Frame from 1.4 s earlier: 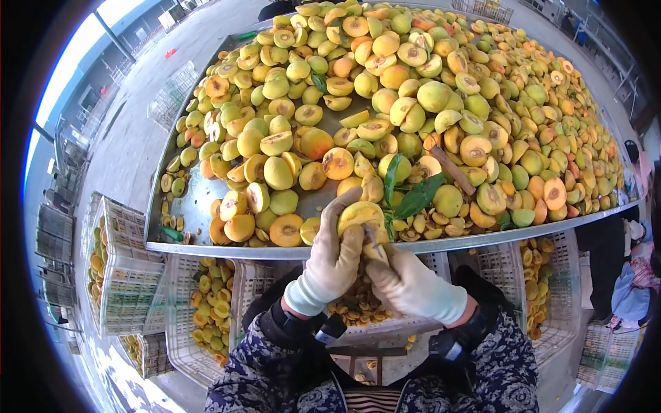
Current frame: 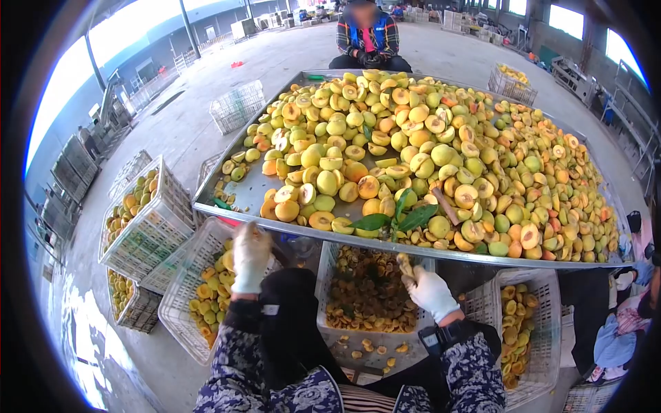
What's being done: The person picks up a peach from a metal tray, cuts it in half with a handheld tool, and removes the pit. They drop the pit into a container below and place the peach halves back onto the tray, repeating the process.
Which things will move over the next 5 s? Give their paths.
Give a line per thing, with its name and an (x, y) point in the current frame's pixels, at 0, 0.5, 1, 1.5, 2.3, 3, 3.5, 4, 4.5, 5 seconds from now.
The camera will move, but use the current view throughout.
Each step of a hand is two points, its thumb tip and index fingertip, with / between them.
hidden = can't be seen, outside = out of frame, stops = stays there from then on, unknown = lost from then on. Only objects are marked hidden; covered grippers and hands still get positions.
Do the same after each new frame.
wooden-handled paring knife: (406, 267) (400, 266) (407, 231) (399, 188) (384, 214) (374, 219) (387, 219) (378, 222) (373, 232) (382, 225)
yellow-green peach half: (343, 225) (353, 218) (389, 224) (366, 205) (363, 202) (364, 206) (369, 209) (370, 211) (368, 224) (371, 212)
left hand: (269, 236)/(258, 226) (357, 223)/(349, 211) (393, 225)/(386, 204) (346, 185)/(366, 187) (356, 207)/(364, 183) (365, 209)/(364, 194) (360, 195)/(371, 193) (365, 201)/(370, 197) (366, 206)/(377, 209) (367, 203)/(374, 199)
right hand: (405, 276)/(412, 273) (398, 277)/(406, 274) (403, 239)/(402, 238) (396, 192)/(406, 192) (380, 213)/(378, 223) (367, 226)/(376, 218) (377, 229)/(382, 227) (374, 231)/(379, 225) (368, 244)/(380, 237) (374, 235)/(378, 232)

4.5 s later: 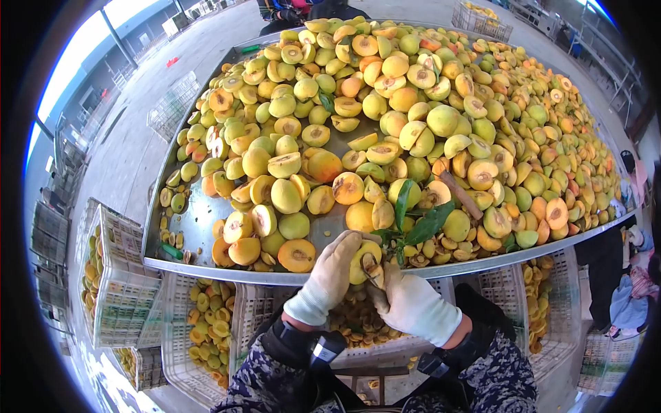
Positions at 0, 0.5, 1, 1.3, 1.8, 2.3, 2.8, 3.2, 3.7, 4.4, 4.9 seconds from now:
wooden-handled paring knife: (374, 272) (386, 261) (385, 272) (391, 263) (388, 271) (383, 268) (387, 275) (388, 286) (381, 320) (429, 303) (429, 248)
yellow-green peach half: (364, 261) (366, 244) (375, 257) (379, 246) (376, 247) (370, 248) (377, 250) (373, 253) (297, 280) hidden hidden
orange peach half: (296, 255) (296, 255) (296, 255) (296, 255) (296, 255) (296, 255) (296, 255) (296, 255) (311, 254) (334, 252) (404, 250)
left hand: (357, 239)/(373, 235) (358, 242)/(365, 219) (369, 265)/(373, 227) (377, 256)/(372, 226) (385, 239)/(379, 231) (365, 241)/(369, 222) (378, 256)/(373, 222) (370, 259)/(372, 226) (264, 279)/(290, 257) (344, 253)/(325, 242) (400, 258)/(399, 234)
right hand: (372, 293)/(385, 275) (378, 283)/(382, 273) (387, 294)/(391, 272) (385, 282)/(395, 270) (377, 288)/(376, 293) (380, 281)/(383, 280) (380, 290)/(381, 278) (382, 303)/(384, 316) (369, 342)/(372, 317) (420, 320)/(423, 306) (414, 262)/(422, 256)

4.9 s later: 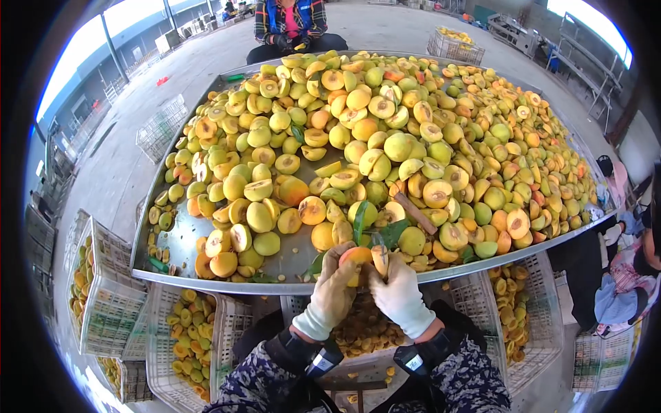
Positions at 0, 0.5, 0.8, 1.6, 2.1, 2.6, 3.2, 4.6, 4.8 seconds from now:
wooden-handled paring knife: (380, 259) (360, 263) (343, 266) (341, 267) (340, 273) (343, 277) (338, 284) (371, 263) (356, 269)
orange peach half: (355, 260) (314, 256) (315, 253) (324, 253) (325, 251) (330, 258) (335, 263) (322, 248) (324, 250)
left hand: (350, 266)/(352, 247) (311, 252)/(310, 230) (318, 261)/(312, 225) (321, 266)/(315, 234) (320, 263)/(318, 231) (326, 266)/(328, 238) (331, 250)/(342, 252) (324, 248)/(320, 228) (325, 255)/(321, 228)
right hand: (366, 271)/(375, 266) (354, 279)/(355, 271) (339, 284)/(341, 277) (335, 289)/(339, 277) (333, 294)/(337, 283) (342, 295)/(346, 281) (337, 303)/(340, 290) (363, 276)/(367, 268) (351, 285)/(360, 271)

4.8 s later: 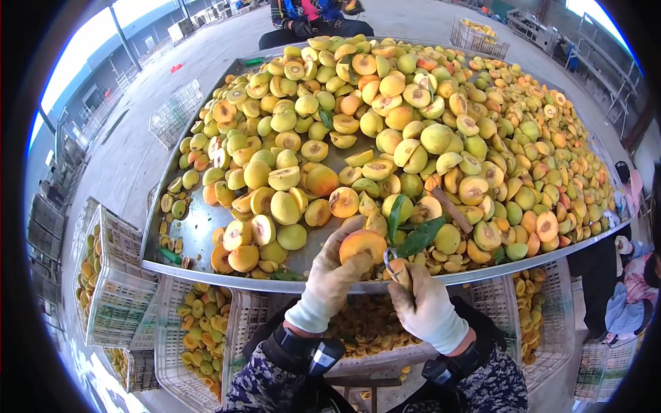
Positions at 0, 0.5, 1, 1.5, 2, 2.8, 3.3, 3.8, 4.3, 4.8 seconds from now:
wooden-handled paring knife: (398, 271) (385, 273) (384, 267) (378, 276) (380, 281) (381, 303) (437, 309) (431, 319) (400, 306) (395, 266)
orange peach half: (362, 249) (375, 258) (370, 252) (368, 259) (368, 259) (373, 267) (309, 324) hidden hidden hidden
orange-yellow blushed peach half: (244, 258) (244, 258) (244, 258) (244, 258) (244, 258) (244, 258) (244, 258) (244, 258) (298, 267) (354, 254)
left hand: (366, 255)/(359, 224) (369, 277)/(367, 230) (372, 271)/(363, 228) (361, 278)/(371, 245) (367, 266)/(366, 234) (374, 291)/(368, 237) (305, 335)/(295, 290) (197, 306)/(185, 289) (306, 296)/(278, 255) (342, 246)/(353, 219)
right hand: (391, 288)/(401, 273) (384, 293)/(395, 280) (380, 290)/(388, 277) (379, 297)/(385, 285) (376, 302)/(374, 305) (378, 322)/(371, 321) (422, 327)/(422, 320) (419, 333)/(423, 328) (393, 336)/(391, 325) (390, 282)/(387, 281)

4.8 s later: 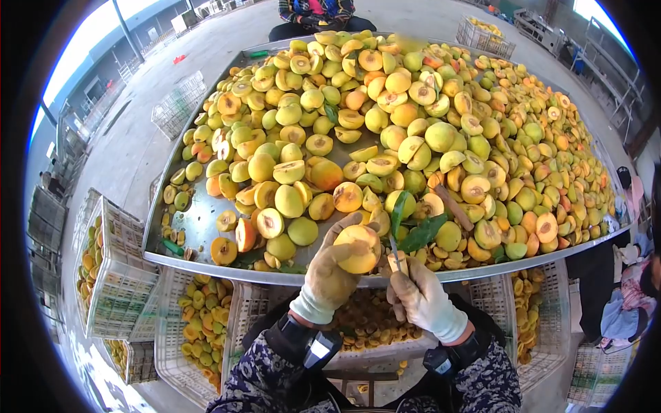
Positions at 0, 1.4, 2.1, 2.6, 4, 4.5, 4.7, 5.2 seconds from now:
brown-handled pitting tool: (453, 208) (377, 262) (372, 265) (410, 239) (380, 267) (391, 270) (393, 263) (413, 262)
orange-yellow blushed peach half: (357, 249) (356, 244) (360, 251) (379, 242) (370, 246) (368, 251) (373, 248) (358, 251)
left hand: (347, 241)/(358, 215) (345, 236)/(353, 207) (349, 228)/(360, 219) (370, 244)/(374, 214) (355, 232)/(365, 217) (349, 227)/(372, 224) (376, 251)/(372, 228) (346, 235)/(359, 227)
right hand: (392, 277)/(390, 276) (368, 273)/(382, 267) (366, 280)/(376, 268) (396, 248)/(396, 245) (368, 286)/(375, 280) (388, 278)/(402, 271) (383, 274)/(396, 267) (389, 268)/(395, 264)

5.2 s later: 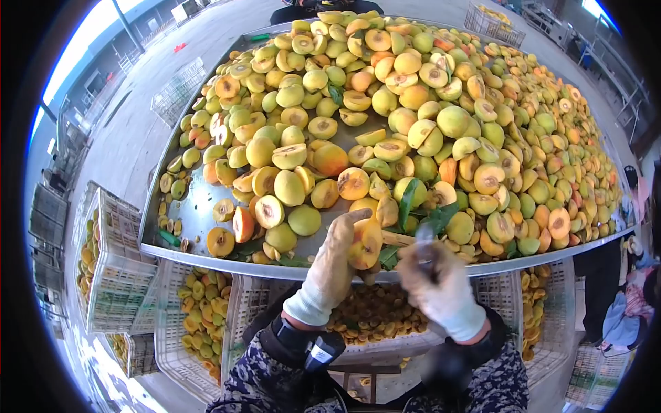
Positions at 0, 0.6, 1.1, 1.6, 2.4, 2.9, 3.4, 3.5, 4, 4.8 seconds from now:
wooden-handled paring knife: (398, 240) (398, 240) (398, 240) (398, 240) (398, 240) (398, 240) (398, 240) (398, 240) (398, 240) (414, 239)
brown-handled pitting tool: (426, 258) (412, 271) (388, 272) (404, 258) (405, 286) (395, 312) (425, 340) (431, 341) (468, 238) (464, 246)
orange-yellow blushed peach half: (365, 244) (361, 244) (372, 251) (388, 241) (385, 259) (381, 270) (179, 307) hidden hidden hidden
green peach half: (304, 220) (304, 220) (304, 220) (304, 220) (304, 220) (304, 220) (304, 220) (304, 220) (300, 212) (353, 225)
left hand: (352, 227)/(366, 218) (328, 217)/(371, 229) (348, 230)/(368, 220) (386, 260)/(376, 212) (388, 276)/(383, 225) (366, 281)/(377, 224) (181, 310)/(169, 291) (181, 307)/(167, 290) (316, 229)/(306, 205) (352, 228)/(346, 196)
right hand: (400, 265)/(406, 260) (403, 284)/(405, 270) (382, 287)/(393, 273) (395, 277)/(399, 284) (404, 292)/(386, 304) (396, 312)/(369, 328) (418, 348)/(434, 338) (423, 350)/(437, 339) (461, 236)/(473, 224) (412, 258)/(418, 232)

